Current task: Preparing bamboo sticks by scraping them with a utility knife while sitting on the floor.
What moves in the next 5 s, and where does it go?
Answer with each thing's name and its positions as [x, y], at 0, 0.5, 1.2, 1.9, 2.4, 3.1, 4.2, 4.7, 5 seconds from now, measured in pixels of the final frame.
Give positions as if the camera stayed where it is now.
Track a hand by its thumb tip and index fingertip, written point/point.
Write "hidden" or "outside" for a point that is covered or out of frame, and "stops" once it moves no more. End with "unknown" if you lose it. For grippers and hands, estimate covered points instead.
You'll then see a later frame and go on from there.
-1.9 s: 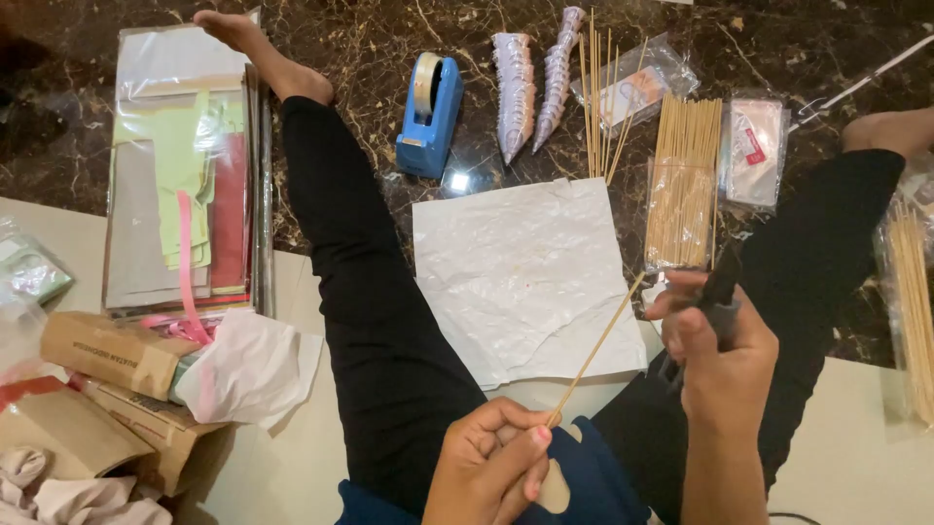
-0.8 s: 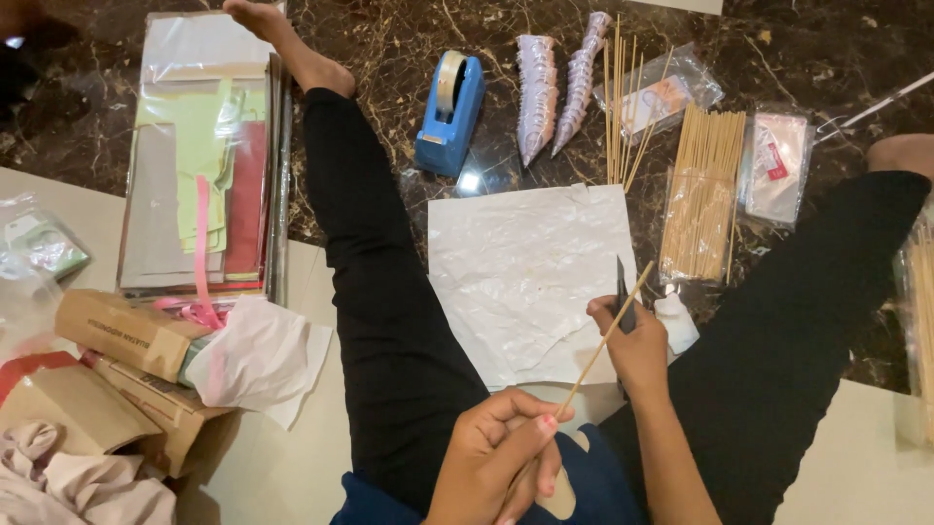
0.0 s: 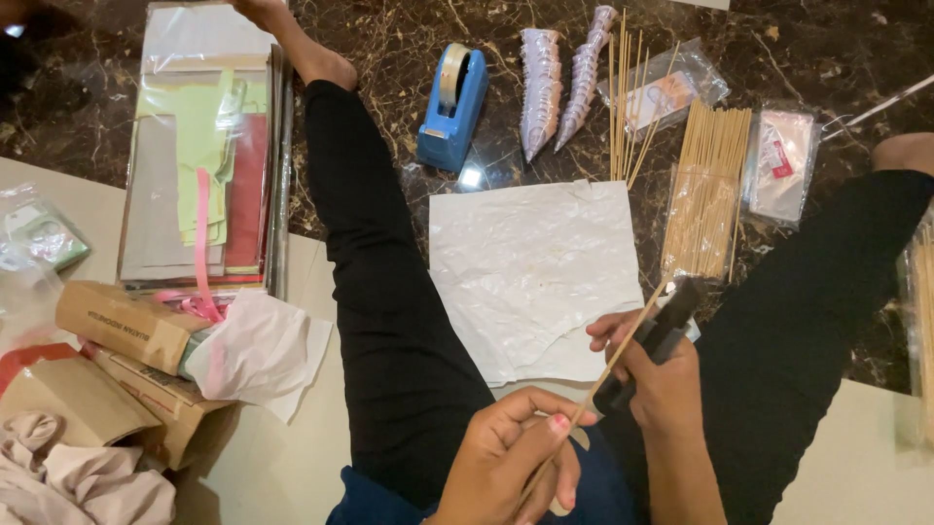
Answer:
thin bamboo stick: [597, 385] [632, 374] [627, 371] [608, 377] [598, 366] [602, 361] [597, 350] [590, 371] [590, 372]
black utility knife: [654, 338] [702, 386] [699, 389] [691, 379] [606, 422] [612, 407] [606, 383] [615, 371] [616, 371]
left hand: [299, 95]/[316, 76] [575, 439]/[599, 440] [578, 437]/[595, 434] [568, 421]/[587, 432] [562, 415]/[568, 406] [561, 420]/[570, 416] stops
right hand: [617, 346]/[621, 338] [619, 406]/[664, 394] [607, 410]/[651, 401] [630, 384]/[639, 362] [618, 437]/[617, 413] [613, 425]/[613, 400] [614, 397]/[616, 375] [628, 388]/[629, 372] [629, 386]/[631, 368]

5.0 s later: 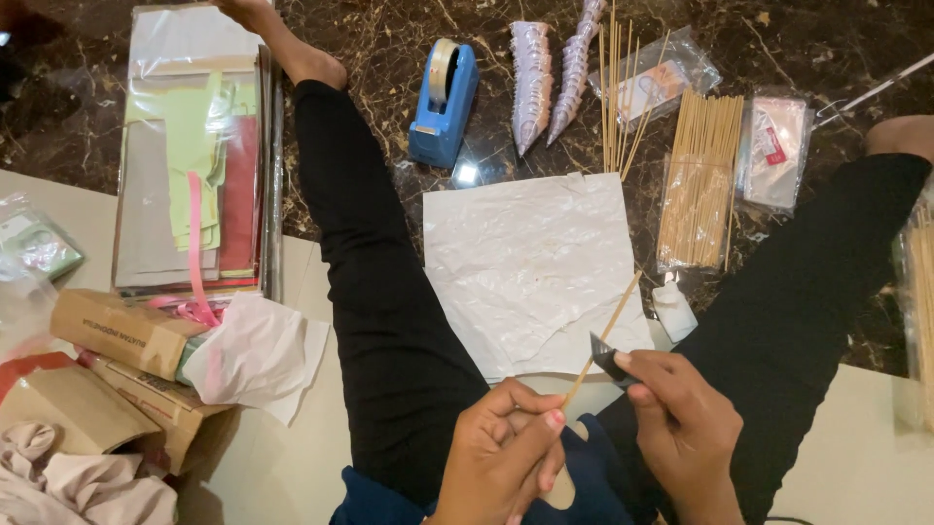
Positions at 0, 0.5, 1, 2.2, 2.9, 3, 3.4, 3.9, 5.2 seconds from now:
thin bamboo stick: [588, 366] [590, 364] [586, 359] [586, 368] [588, 371] [589, 368] [553, 352] [498, 304] [465, 395]
black utility knife: [614, 365] [627, 348] [621, 348] [649, 324] [653, 315] [670, 308] [612, 291] [606, 310] [729, 374]
left hand: [556, 414]/[564, 413] [557, 414]/[565, 410] [549, 409]/[556, 410] [549, 413]/[553, 415] [550, 414]/[554, 416] [549, 415]/[555, 418] [528, 387]/[542, 376] [499, 322]/[516, 320] [451, 404]/[449, 391]
right hand: [627, 379]/[629, 361] [640, 365]/[641, 344] [634, 363]/[632, 346] [657, 333]/[655, 308] [663, 326]/[651, 293] [679, 318]/[668, 285] [614, 287]/[597, 277] [587, 294]/[598, 260] [683, 355]/[680, 339]

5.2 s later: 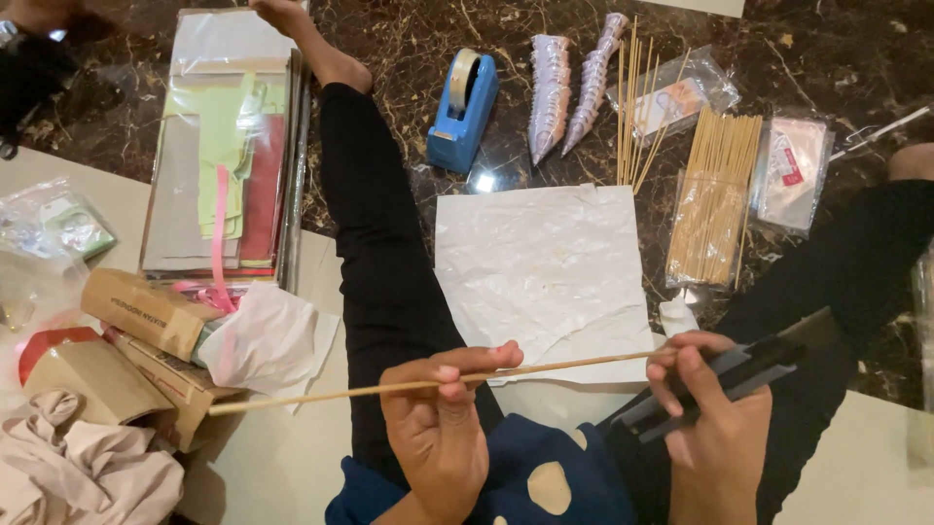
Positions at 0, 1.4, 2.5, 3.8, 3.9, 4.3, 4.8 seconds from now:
thin bamboo stick: [467, 378] [597, 353] [638, 368] [613, 317] [611, 319] [613, 309] [617, 299]
black utility knife: [730, 375] [638, 391] [699, 380] [586, 416] [582, 418] [584, 409] [588, 405]
left hand: [452, 381]/[451, 369] [557, 401]/[570, 390] [587, 442]/[600, 405] [560, 436]/[559, 425] [558, 438]/[555, 424] [557, 433]/[558, 421] [557, 431]/[562, 419]
right hand: [685, 354]/[683, 339] [629, 406]/[645, 363] [635, 365]/[700, 315] [592, 439]/[596, 410] [590, 440]/[593, 415] [592, 434]/[600, 406] [596, 430]/[604, 402]

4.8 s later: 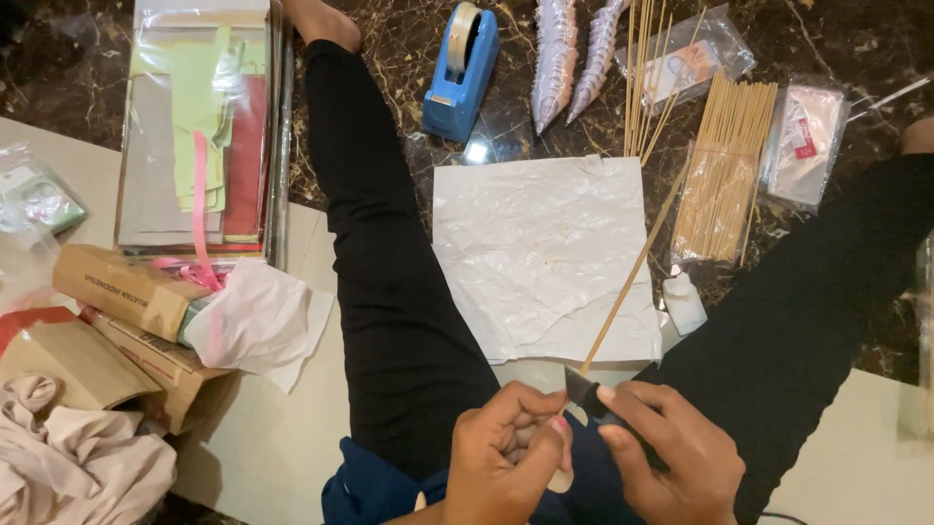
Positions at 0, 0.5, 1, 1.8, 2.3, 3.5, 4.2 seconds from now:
thin bamboo stick: [626, 289] [628, 297] [599, 291] [624, 275] [622, 287] stops
black utility knife: [593, 398] [621, 361] [571, 408] [588, 398] [591, 392] [579, 411] [592, 390]
left hand: [561, 428]/[566, 415] [561, 432]/[566, 418] [544, 417]/[539, 404] [556, 410]/[554, 400] [556, 420]/[567, 392] [559, 428]/[560, 432] [566, 425]/[566, 432]
right hand: [601, 424]/[609, 396] [627, 389]/[641, 362] [584, 435]/[589, 404] [600, 424]/[608, 397] [604, 420]/[612, 392] [593, 433]/[599, 406] [602, 419]/[614, 391]

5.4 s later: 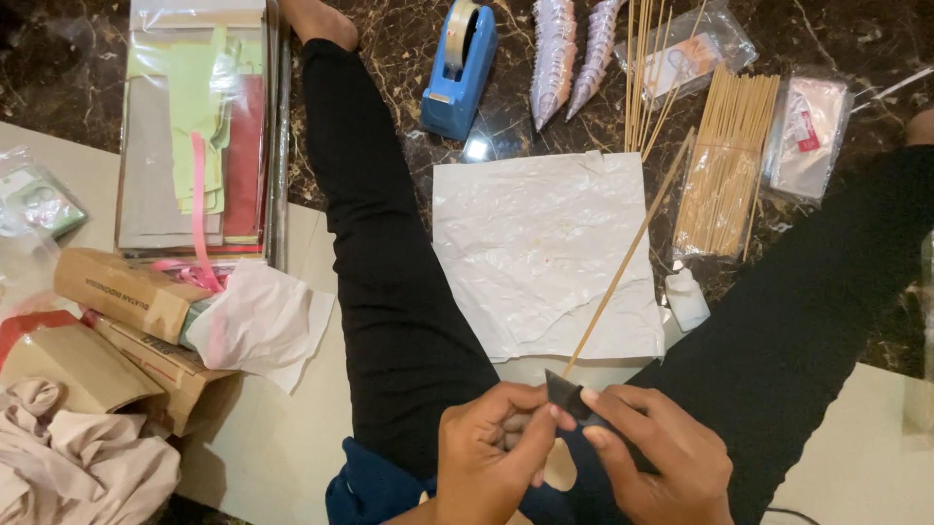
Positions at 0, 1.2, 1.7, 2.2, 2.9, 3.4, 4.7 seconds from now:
thin bamboo stick: [616, 280] [612, 279] [617, 284] [629, 289] [661, 285] [657, 295] [619, 279]
black utility knife: [574, 401] [575, 393] [588, 379] [614, 360] [706, 334] [705, 330] [586, 396]
left hand: [558, 414]/[556, 416] [556, 411]/[556, 414] [556, 417]/[561, 409] [562, 429]/[565, 427] [576, 438]/[576, 422] [582, 439]/[577, 411] [557, 411]/[565, 401]
right hand: [590, 427]/[595, 396] [588, 421]/[595, 389] [601, 409]/[610, 379] [623, 391]/[636, 363] [652, 327]/[659, 294] [650, 329]/[658, 290] [601, 418]/[602, 395]

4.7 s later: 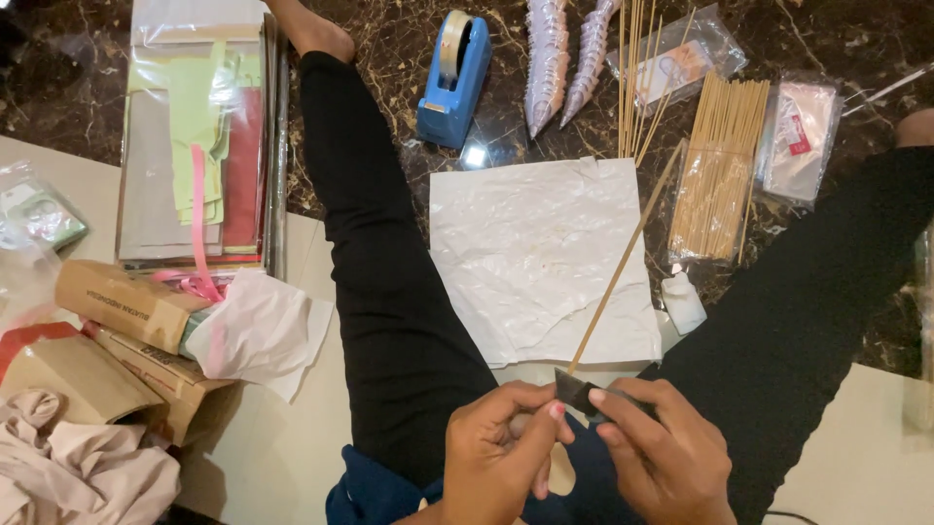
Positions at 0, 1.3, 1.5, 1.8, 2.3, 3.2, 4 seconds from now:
thin bamboo stick: [614, 280] [591, 270] [591, 268] [574, 266] [520, 300] [526, 330] [582, 306]
black utility knife: [584, 397] [575, 361] [575, 355] [564, 342] [528, 301] [552, 270] [624, 317]
left hand: [555, 412]/[564, 401] [550, 403]/[554, 392] [547, 404]/[555, 393] [540, 390]/[549, 387] [517, 335]/[524, 331] [522, 353]/[530, 351] [552, 400]/[555, 393]
right hand: [599, 418]/[600, 395] [589, 382]/[592, 357] [587, 378]/[594, 352] [579, 365]/[582, 340] [540, 319]/[540, 300] [552, 276]/[554, 266] [586, 309]/[588, 292]

